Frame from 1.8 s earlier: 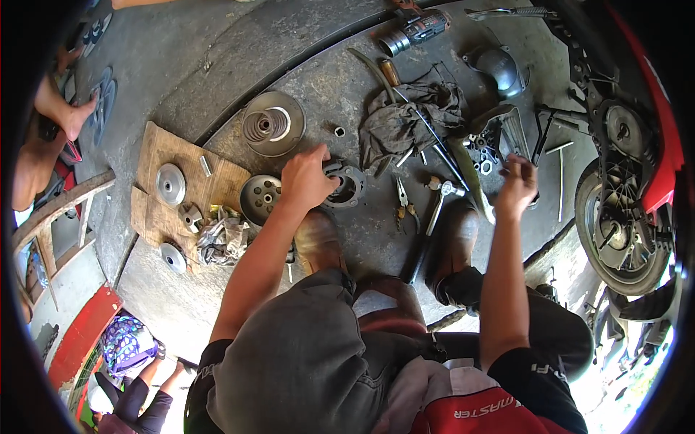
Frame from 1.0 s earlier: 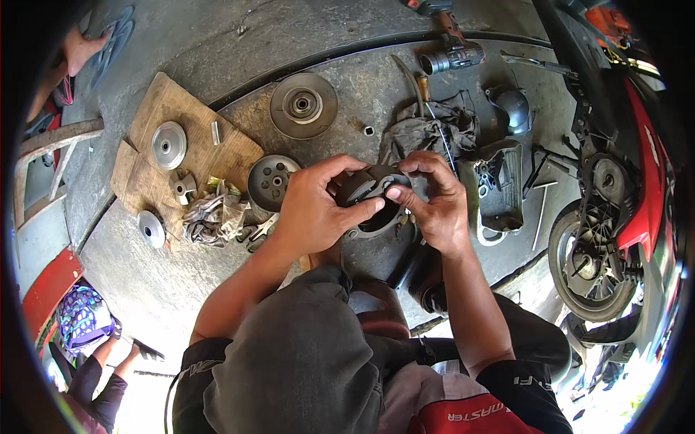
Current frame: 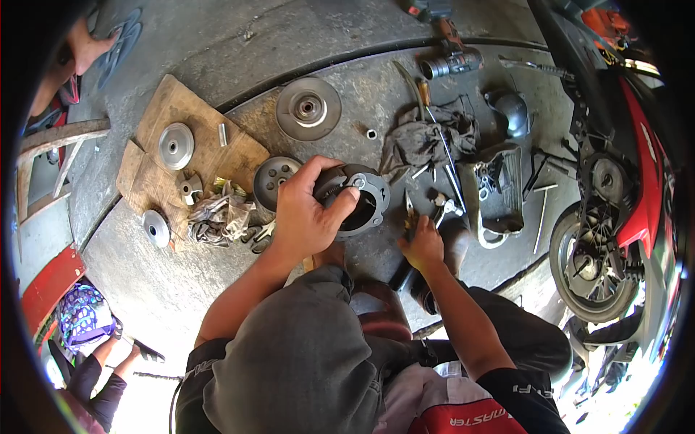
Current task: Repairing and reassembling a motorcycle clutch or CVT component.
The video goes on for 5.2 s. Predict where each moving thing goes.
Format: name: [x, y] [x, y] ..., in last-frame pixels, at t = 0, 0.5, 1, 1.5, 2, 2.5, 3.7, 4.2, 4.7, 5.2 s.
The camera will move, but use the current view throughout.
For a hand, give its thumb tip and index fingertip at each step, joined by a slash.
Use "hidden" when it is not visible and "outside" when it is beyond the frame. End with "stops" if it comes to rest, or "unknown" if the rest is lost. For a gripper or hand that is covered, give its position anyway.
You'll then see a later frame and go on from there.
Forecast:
dark centrifugal clutch shoe assembly: [352, 200] [325, 179] [327, 185] [339, 195] [346, 195] [353, 179] stops
yellow-handled needle-nose pliers: [410, 218] [400, 223] [401, 232] [409, 238] [413, 233] [394, 235] stops
steel hammer with black grip: [434, 226] [434, 226] [434, 226] [434, 226] [434, 226] [434, 226] [423, 206] [384, 184] [382, 186] [404, 206]
long steel socket: [397, 177] [397, 177] [397, 177] [397, 177] [397, 177] [397, 177] [348, 160] [346, 155] [345, 157] [340, 155]
left hand: [352, 190]/[343, 172] [329, 179]/[315, 152] [338, 192]/[323, 159] [347, 204]/[338, 169] [338, 186]/[331, 181] [340, 189]/[325, 183] [356, 162]/[353, 148] [353, 162]/[349, 146] [354, 159]/[351, 145] [347, 160]/[343, 147]
right hand: [402, 236]/[421, 222] [416, 259]/[401, 244] [409, 269]/[401, 260] [411, 269]/[408, 267] [406, 251]/[412, 247] [356, 186]/[366, 197] [415, 205]/[417, 209] [374, 180]/[384, 192] [376, 183]/[386, 184] [400, 203]/[402, 212]

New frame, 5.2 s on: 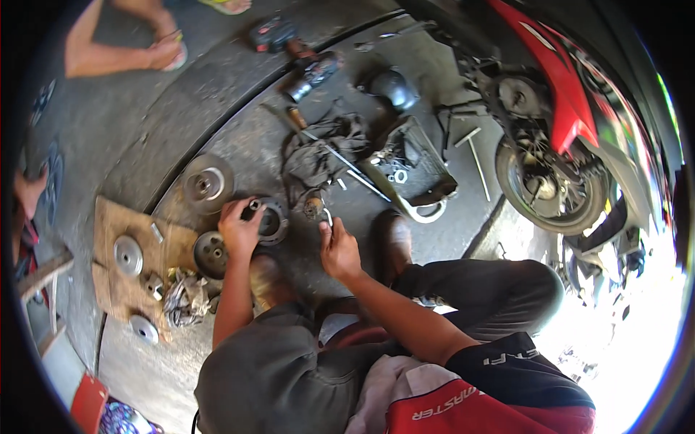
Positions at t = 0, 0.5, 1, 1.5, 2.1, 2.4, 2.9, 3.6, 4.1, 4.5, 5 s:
dark centrifugal clutch shoe assembly: [267, 221] [267, 221] [267, 221] [267, 221] [267, 221] [264, 221] [269, 223] [239, 228] [260, 246] [270, 254] [246, 239]
steel hammer with black grip: [329, 225] [355, 249] stops
long steel socket: [251, 208] [247, 196] [262, 178] [300, 178] [308, 201] stops
left hand: [260, 209]/[252, 200] [258, 196]/[246, 190] [267, 188]/[255, 178] [305, 186]/[297, 177] [258, 217]/[245, 210] [261, 217]/[248, 206] [280, 225]/[268, 215] [264, 234]/[241, 212] [269, 230]/[265, 210] [273, 233]/[273, 218] [246, 224]/[243, 215]
right hand: [320, 225]/[328, 231] [412, 168]/[415, 170] [412, 174]/[418, 173] [427, 168]/[428, 174] [324, 198]/[325, 196] [302, 215]/[303, 214] [300, 213]/[302, 208] [277, 216]/[287, 187] [274, 226]/[280, 199] [284, 229]/[284, 206] [331, 259]/[345, 233]

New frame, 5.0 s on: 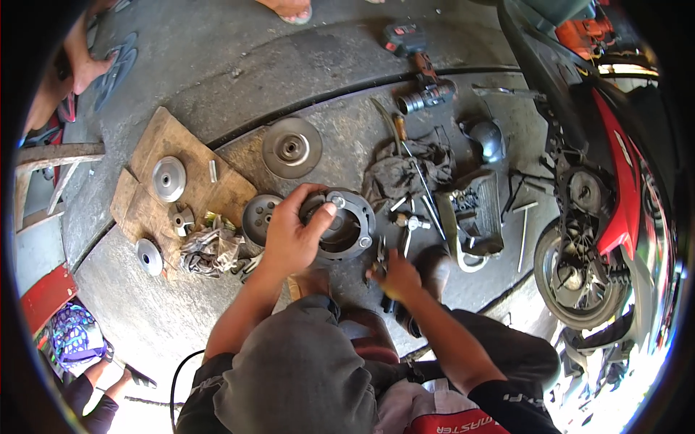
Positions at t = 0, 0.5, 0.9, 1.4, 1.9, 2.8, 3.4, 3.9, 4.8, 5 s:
dark centrifugal clutch shoe assembly: [341, 225] [291, 216] [280, 223] [280, 226] [299, 233] [310, 240] [318, 252] [320, 245] stops
yellow-handled needle-nose pliers: [380, 264] [401, 256] [414, 279] [415, 267] [406, 281] [403, 284] [406, 293] [402, 289] stops
left hand: [332, 208]/[329, 197] [326, 210]/[313, 182] [333, 222]/[316, 188] [336, 230]/[321, 196] [344, 239]/[333, 203] [347, 248]/[337, 215] [350, 258]/[342, 226] [348, 253]/[340, 224] [347, 254]/[334, 230] [349, 256]/[336, 231]
right hand: [371, 269]/[394, 250] [397, 270]/[402, 261] [409, 309]/[404, 295] [417, 302]/[407, 288] [412, 316]/[408, 300] [411, 313]/[412, 299] [417, 317]/[416, 307] [410, 313]/[404, 309] [408, 306]/[403, 304] [413, 306]/[405, 306]

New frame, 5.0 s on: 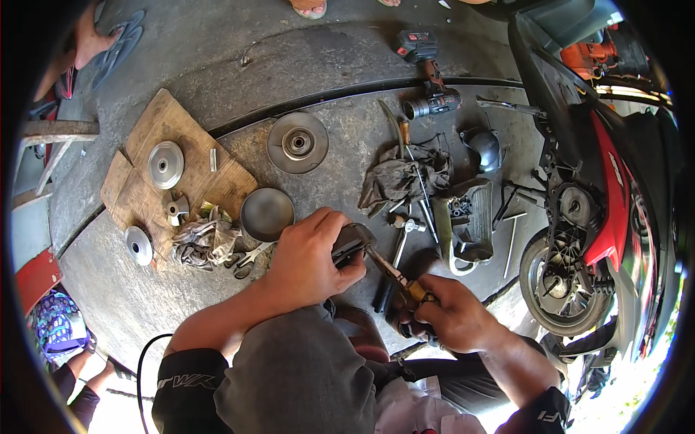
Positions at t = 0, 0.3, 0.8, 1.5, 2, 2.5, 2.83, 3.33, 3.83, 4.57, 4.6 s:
dark centrifugal clutch shoe assembly: [351, 243] [354, 243] [354, 240] [358, 238] [354, 244] [357, 263] [358, 260] [342, 234] [335, 210] [347, 210] [347, 210]
yellow-handled needle-nose pliers: [409, 286] [425, 283] [418, 281] [417, 281] [410, 292] [460, 262] [415, 220] [385, 215] [387, 237] stops
left hand: [357, 255]/[346, 230] [358, 252]/[352, 226] [358, 251]/[352, 222] [358, 250]/[356, 219] [359, 255]/[353, 228] [360, 248]/[352, 232] [370, 250]/[362, 235] [348, 224]/[343, 215] [333, 197]/[328, 181] [347, 189]/[340, 179] [349, 192]/[343, 183]
right hand: [417, 305]/[408, 305] [432, 313]/[420, 303] [426, 312]/[416, 302] [423, 312]/[407, 304] [415, 314]/[406, 314] [428, 303]/[434, 283] [373, 251]/[388, 237] [360, 225]/[367, 222] [371, 248]/[380, 246] [467, 247]/[471, 247] [473, 245]/[473, 248]

